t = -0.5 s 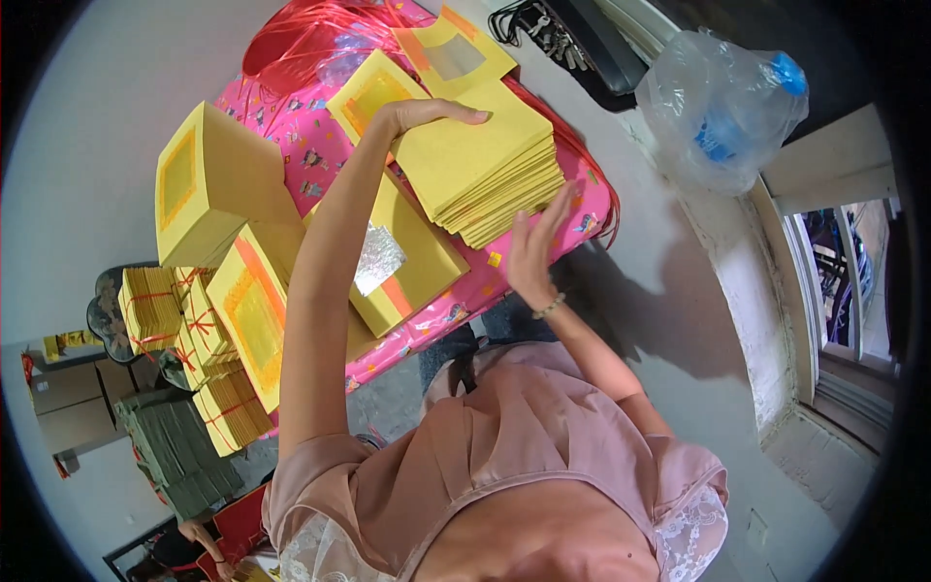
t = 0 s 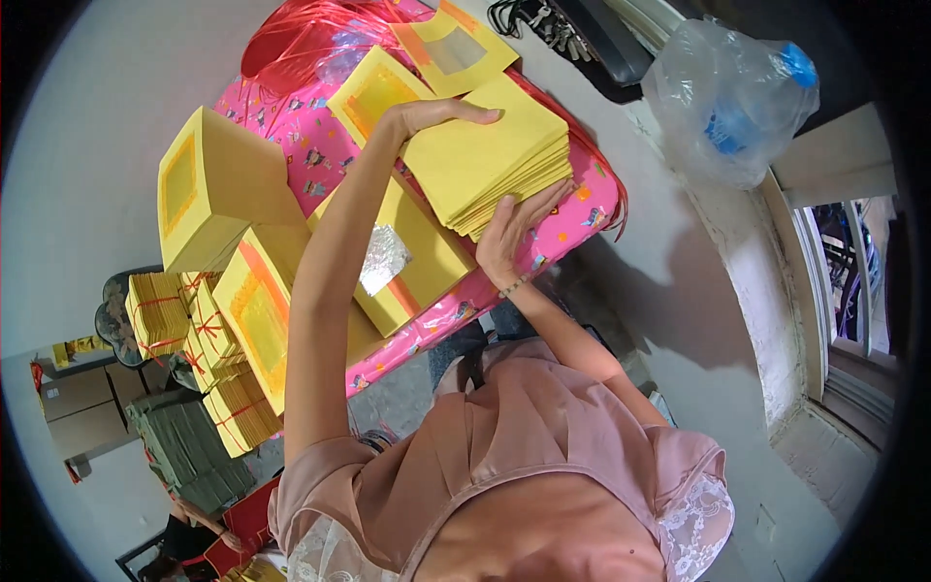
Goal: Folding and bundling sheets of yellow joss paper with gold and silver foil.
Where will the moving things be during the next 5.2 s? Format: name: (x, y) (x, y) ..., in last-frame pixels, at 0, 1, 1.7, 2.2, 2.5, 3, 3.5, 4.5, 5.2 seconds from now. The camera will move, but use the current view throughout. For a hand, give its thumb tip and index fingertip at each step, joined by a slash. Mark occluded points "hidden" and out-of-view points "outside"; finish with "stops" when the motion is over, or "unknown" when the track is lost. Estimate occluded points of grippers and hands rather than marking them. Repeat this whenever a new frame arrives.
stack of folded plain yellow joss paper: (487, 156) (487, 148) (487, 141) (500, 138) (496, 137) (501, 137) (491, 142) (498, 150) (497, 153)
red plastic ribbon strand: hidden hidden hidden hidden hidden hidden hidden (529, 44) (470, 127)
left hand: (501, 114)/(496, 131) (394, 114)/(350, 114) (407, 171)/(432, 150) (415, 171)/(440, 151) (414, 178)/(436, 156) (425, 188)/(433, 164) (430, 190)/(386, 168) (475, 154)/(431, 99) (468, 106)/(455, 98)
right hand: (503, 192)/(567, 181) (530, 117)/(532, 96) (558, 97)/(526, 99) (568, 115)/(544, 107) (556, 99)/(536, 98) (557, 110)/(542, 102) (586, 141)/(584, 128) (539, 57)/(553, 61) (484, 138)/(487, 135)

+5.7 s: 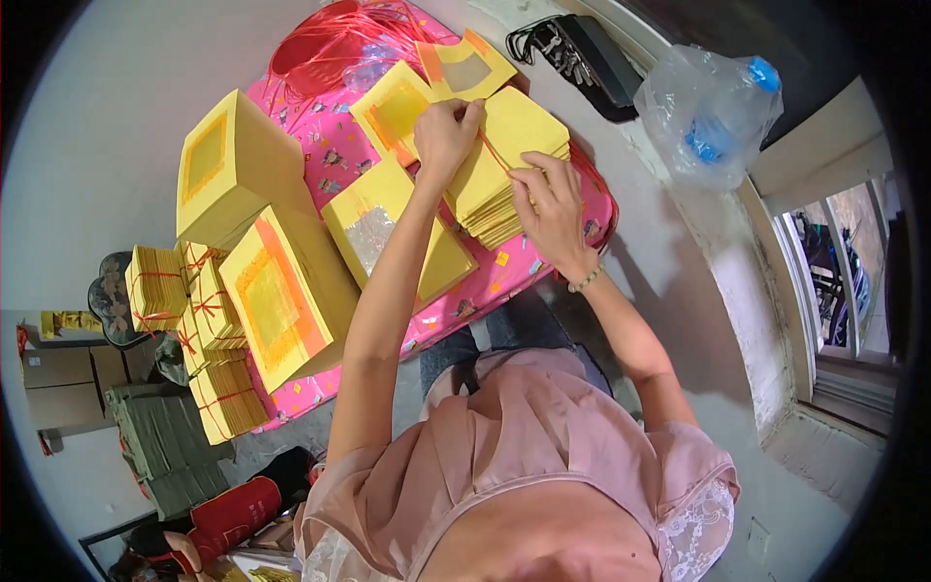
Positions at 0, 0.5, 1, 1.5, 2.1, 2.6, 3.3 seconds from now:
stack of folded plain yellow joss paper: (503, 163) (509, 164) (507, 166) (501, 166) (503, 171) (502, 172) (485, 176)
red plastic ribbon strand: (502, 160) (504, 192) (511, 193) (540, 181) (532, 175) (514, 198) (505, 200)
left hand: (481, 102)/(469, 113) (479, 102)/(466, 110) (477, 102)/(467, 109) (474, 107)/(468, 111) (482, 115)/(471, 118) (468, 111)/(462, 123) (473, 149)/(476, 137)
right hand: (516, 181)/(519, 171) (496, 251)/(483, 240) (546, 208)/(532, 214) (553, 175)/(553, 174) (545, 171)/(545, 161) (532, 225)/(520, 229) (536, 230)/(528, 234)

